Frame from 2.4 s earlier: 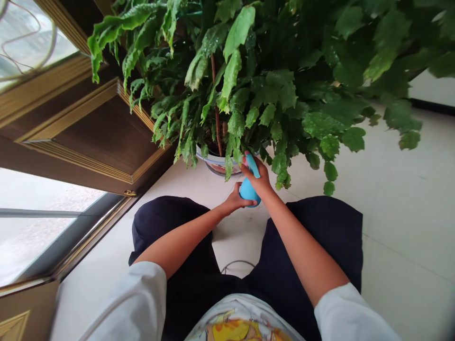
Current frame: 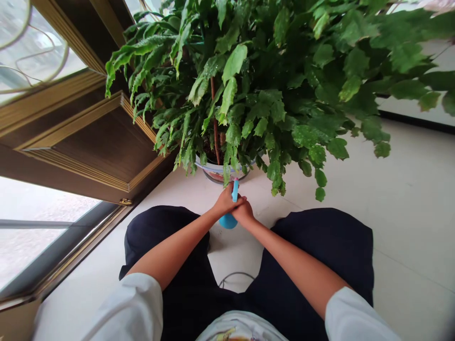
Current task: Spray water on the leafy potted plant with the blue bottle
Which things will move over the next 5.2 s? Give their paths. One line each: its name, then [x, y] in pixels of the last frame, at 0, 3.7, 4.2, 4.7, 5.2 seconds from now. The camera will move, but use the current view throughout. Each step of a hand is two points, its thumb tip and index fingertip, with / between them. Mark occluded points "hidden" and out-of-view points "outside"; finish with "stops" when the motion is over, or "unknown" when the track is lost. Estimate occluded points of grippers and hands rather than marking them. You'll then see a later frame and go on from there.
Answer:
blue spray bottle: [230, 210] [236, 205] stops
left hand: [245, 198]/[239, 188] [236, 180]/[236, 184] [234, 183]/[232, 185] [236, 185]/[238, 183] [236, 187]/[238, 186]
right hand: [227, 206]/[228, 198] [248, 208]/[242, 210] [247, 207]/[241, 211] [248, 204]/[242, 207] [248, 204]/[241, 206]

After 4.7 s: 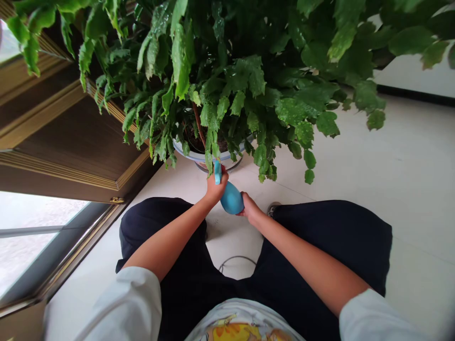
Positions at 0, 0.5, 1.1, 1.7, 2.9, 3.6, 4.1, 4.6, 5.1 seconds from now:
left hand: [225, 174]/[227, 172] [225, 176]/[227, 175] [227, 180]/[227, 176] [229, 175]/[229, 174] [234, 181]/[230, 179] [231, 176]/[229, 174] [228, 175]/[225, 176] stops

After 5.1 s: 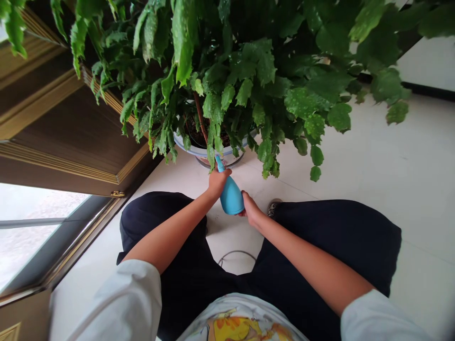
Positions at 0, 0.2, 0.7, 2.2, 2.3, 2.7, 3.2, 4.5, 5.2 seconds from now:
blue spray bottle: [230, 192] [230, 191] [230, 192] [212, 183] [214, 183] [228, 183] [239, 185] [235, 190] [228, 192]
right hand: [242, 192]/[236, 199] [242, 192]/[235, 198] [242, 192]/[236, 198] [223, 185]/[214, 191] [225, 184]/[217, 191] [241, 184]/[232, 190] [249, 188]/[240, 193] [244, 194]/[235, 200] [238, 197]/[230, 203]

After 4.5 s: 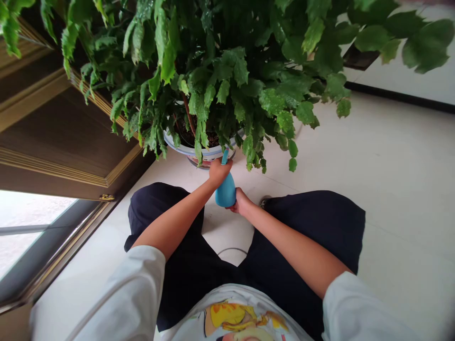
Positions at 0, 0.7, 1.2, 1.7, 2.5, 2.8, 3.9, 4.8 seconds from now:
blue spray bottle: [225, 187] [219, 188] [211, 188] [206, 191] [207, 202] [205, 204] [208, 206] [209, 205]
left hand: [230, 160]/[230, 166] [221, 165]/[222, 170] [215, 166]/[217, 166] [211, 168]/[211, 168] [219, 178]/[219, 177] [204, 178]/[206, 181] [209, 179]/[211, 181] [209, 176]/[210, 181]
right hand: [235, 190]/[226, 196] [229, 193]/[221, 199] [223, 190]/[213, 196] [218, 191]/[209, 198] [220, 204]/[208, 209] [222, 204]/[215, 206] [223, 206]/[218, 210] [223, 205]/[220, 209]

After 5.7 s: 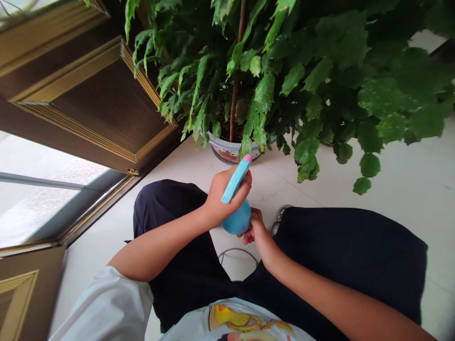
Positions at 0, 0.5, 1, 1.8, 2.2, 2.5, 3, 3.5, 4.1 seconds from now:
blue spray bottle: [237, 207] [230, 200] stops
left hand: [250, 180]/[248, 188] [239, 171]/[238, 179] [241, 173]/[240, 178] stops
right hand: [247, 209]/[241, 210] [242, 203]/[236, 205] [242, 203]/[231, 211] [243, 203]/[233, 211] [245, 203]/[235, 211] [246, 203]/[236, 212] [245, 204]/[236, 213] [246, 203]/[235, 214] [246, 204]/[235, 208]

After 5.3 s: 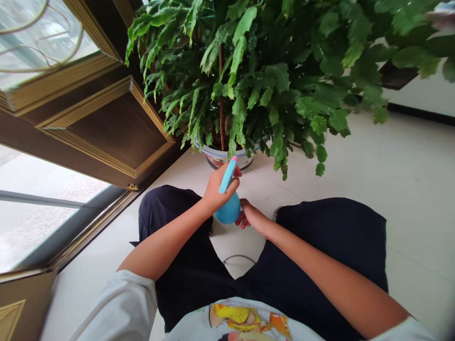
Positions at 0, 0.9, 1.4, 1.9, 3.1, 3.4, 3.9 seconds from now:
blue spray bottle: [227, 200] [231, 205] [228, 201] [243, 199] [279, 200] [285, 199] [284, 196]
left hand: [237, 182]/[241, 179] [241, 195]/[243, 187] [238, 190]/[240, 179] [261, 203]/[254, 174] [269, 223]/[274, 192] [261, 199]/[260, 189] [276, 221]/[293, 205]
right hand: [239, 202]/[234, 207] [247, 202]/[235, 192] [250, 195]/[244, 181] [236, 190]/[237, 179] [284, 173]/[285, 173] [281, 181]/[284, 179] [280, 181]/[282, 179]

